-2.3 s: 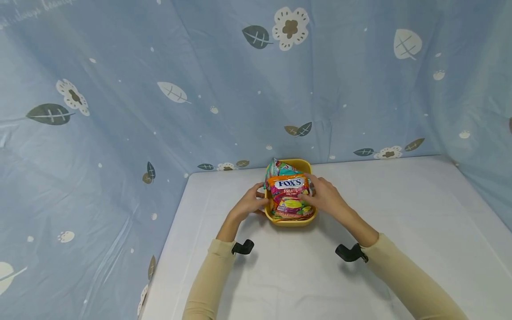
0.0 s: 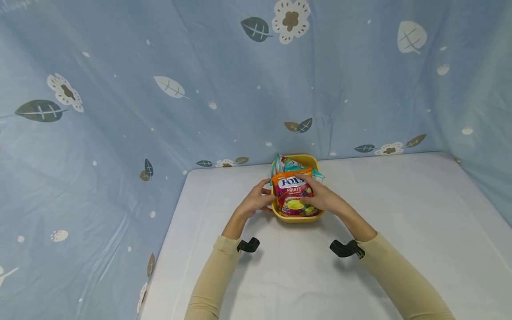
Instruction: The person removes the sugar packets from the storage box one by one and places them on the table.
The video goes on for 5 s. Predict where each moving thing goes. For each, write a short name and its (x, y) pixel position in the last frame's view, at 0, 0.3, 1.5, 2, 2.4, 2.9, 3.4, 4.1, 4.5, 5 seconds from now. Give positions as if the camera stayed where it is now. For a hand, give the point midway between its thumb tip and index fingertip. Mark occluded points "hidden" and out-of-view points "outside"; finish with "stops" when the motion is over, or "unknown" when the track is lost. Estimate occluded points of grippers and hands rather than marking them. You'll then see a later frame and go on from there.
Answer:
orange Fox's Fruits candy packet: (294, 193) (295, 192) (305, 185) (311, 181) (317, 177) (329, 172) (339, 170) (350, 172) (352, 174) (354, 177)
right hand: (296, 188) (297, 186) (308, 177) (313, 172) (321, 168) (333, 163) (345, 160) (355, 162) (359, 164) (360, 166)

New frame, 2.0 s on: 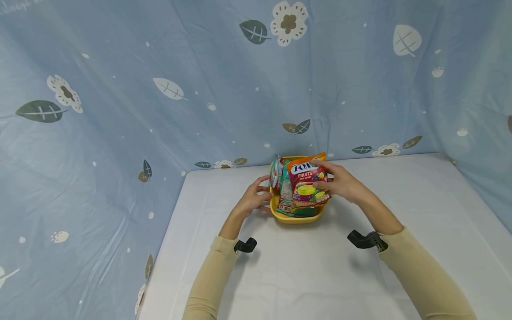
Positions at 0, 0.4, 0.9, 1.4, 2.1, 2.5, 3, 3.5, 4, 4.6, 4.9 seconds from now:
orange Fox's Fruits candy packet: (309, 181) (315, 178) (327, 173) (336, 171) (347, 172) (350, 175) (351, 178) (350, 184) stops
right hand: (311, 173) (319, 168) (330, 163) (342, 161) (352, 163) (356, 165) (358, 167) (355, 174) stops

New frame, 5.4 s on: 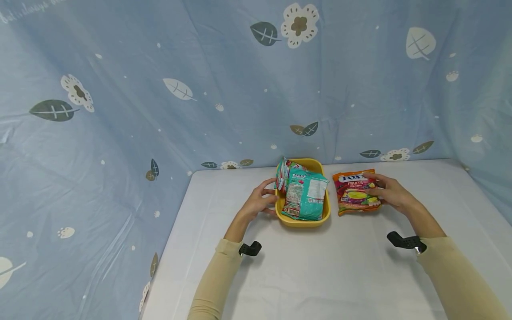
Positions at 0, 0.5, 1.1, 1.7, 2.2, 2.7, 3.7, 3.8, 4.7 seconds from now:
right hand: (365, 181) (367, 184) (368, 186) (371, 188) (371, 189) (372, 189) (369, 188) (368, 187) (338, 183)

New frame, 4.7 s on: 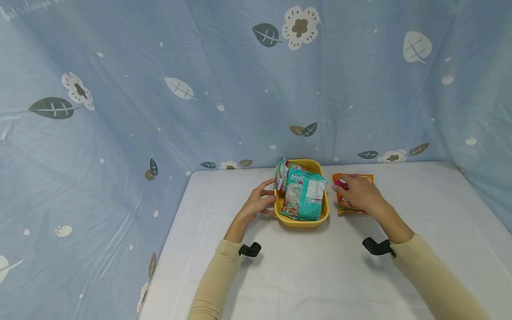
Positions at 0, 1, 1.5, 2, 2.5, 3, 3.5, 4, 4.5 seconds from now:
right hand: (337, 183) (321, 182) (319, 184) (316, 183) (311, 187) (309, 188) (303, 189) (302, 191) (299, 195)

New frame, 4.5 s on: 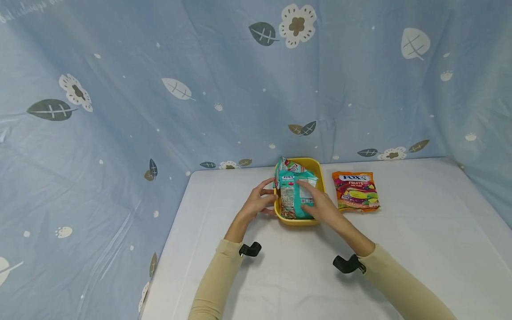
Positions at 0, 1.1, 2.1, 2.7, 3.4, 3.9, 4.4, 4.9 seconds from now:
teal candy packet with white label: (298, 195) (299, 195) (300, 195) (302, 194) (303, 192) (305, 191) (308, 189) (314, 185)
right hand: (298, 194) (298, 198) (299, 196) (301, 194) (302, 193) (304, 190) (308, 188) (314, 184)

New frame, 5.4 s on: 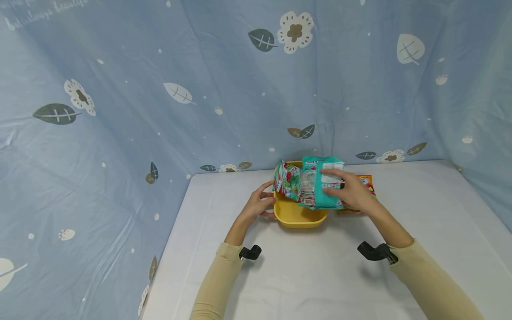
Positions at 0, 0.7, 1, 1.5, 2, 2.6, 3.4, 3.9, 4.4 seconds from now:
teal candy packet with white label: (322, 183) (344, 181) (355, 181) (370, 179) (383, 180) (394, 183) (400, 184) (402, 187) (401, 189)
right hand: (323, 181) (345, 177) (355, 175) (373, 174) (385, 174) (396, 178) (403, 179) (406, 182) (404, 184)

